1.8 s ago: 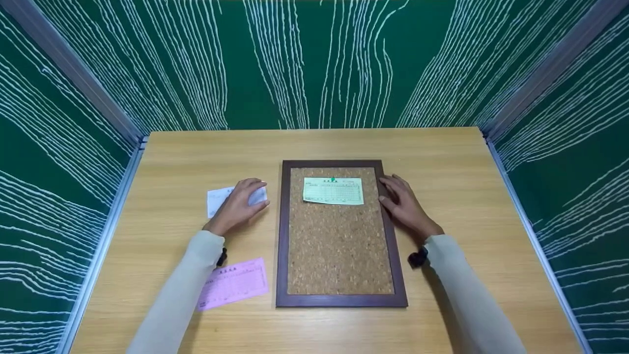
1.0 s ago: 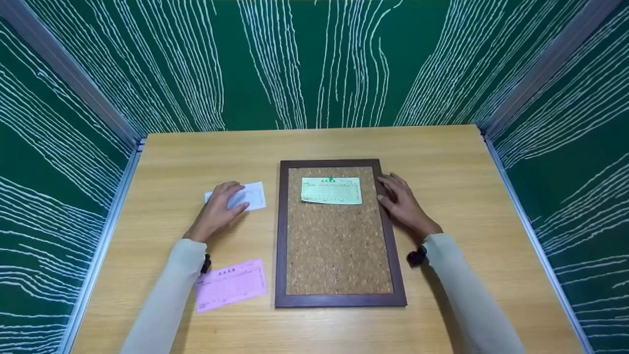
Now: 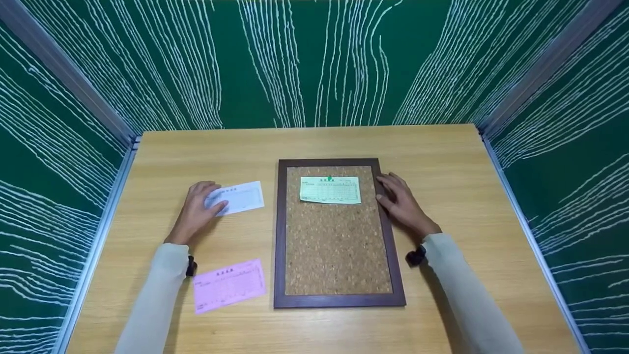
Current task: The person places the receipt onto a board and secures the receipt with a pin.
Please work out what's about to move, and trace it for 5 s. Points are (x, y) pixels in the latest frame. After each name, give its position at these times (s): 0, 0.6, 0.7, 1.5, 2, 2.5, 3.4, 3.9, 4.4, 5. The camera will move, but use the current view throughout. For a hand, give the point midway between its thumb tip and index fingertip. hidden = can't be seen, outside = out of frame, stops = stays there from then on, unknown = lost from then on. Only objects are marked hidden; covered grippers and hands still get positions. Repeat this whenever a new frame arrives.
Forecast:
left hand: (236, 193) (226, 196) (225, 196) (219, 195) (217, 193) (217, 195) (218, 196) (218, 193) stops

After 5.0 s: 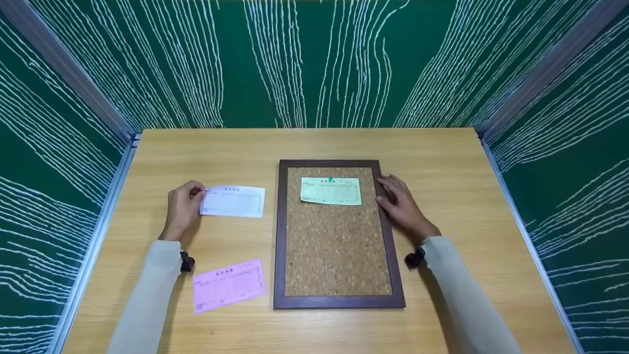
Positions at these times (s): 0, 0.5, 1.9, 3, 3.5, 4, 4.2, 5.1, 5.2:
white paper receipt: (232, 202) (232, 201) (240, 200) (247, 197) (250, 197) (254, 197) (257, 197) (266, 198) (267, 198)
left hand: (217, 189) (216, 189) (224, 189) (228, 186) (232, 186) (236, 186) (238, 186) (247, 187) (248, 187)
right hand: (390, 185) (390, 185) (390, 185) (390, 185) (389, 183) (388, 186) (385, 187) (368, 197) (367, 198)

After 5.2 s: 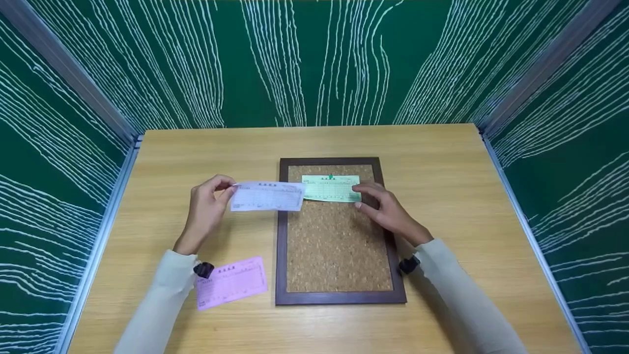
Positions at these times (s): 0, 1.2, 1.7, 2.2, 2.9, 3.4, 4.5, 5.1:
white paper receipt: (267, 196) (282, 195) (290, 197) (300, 198) (308, 198) (314, 205) (322, 209) (325, 212)
left hand: (249, 185) (263, 184) (271, 185) (279, 186) (288, 187) (293, 194) (302, 198) (307, 200)
right hand: (367, 194) (357, 200) (350, 203) (345, 206) (350, 207) (359, 213) (365, 217) (370, 220)

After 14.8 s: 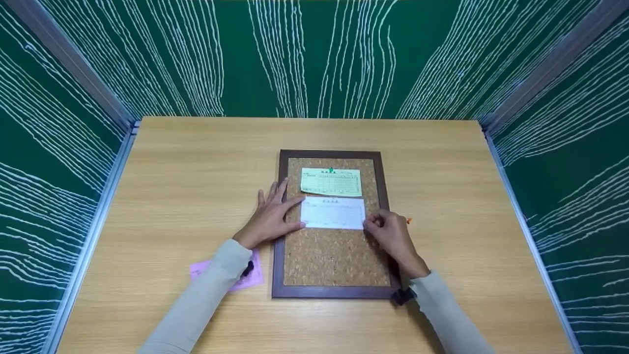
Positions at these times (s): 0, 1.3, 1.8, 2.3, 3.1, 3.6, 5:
right hand: (380, 221) (394, 213) (404, 211) (405, 213) (410, 213) (414, 214) (421, 219)

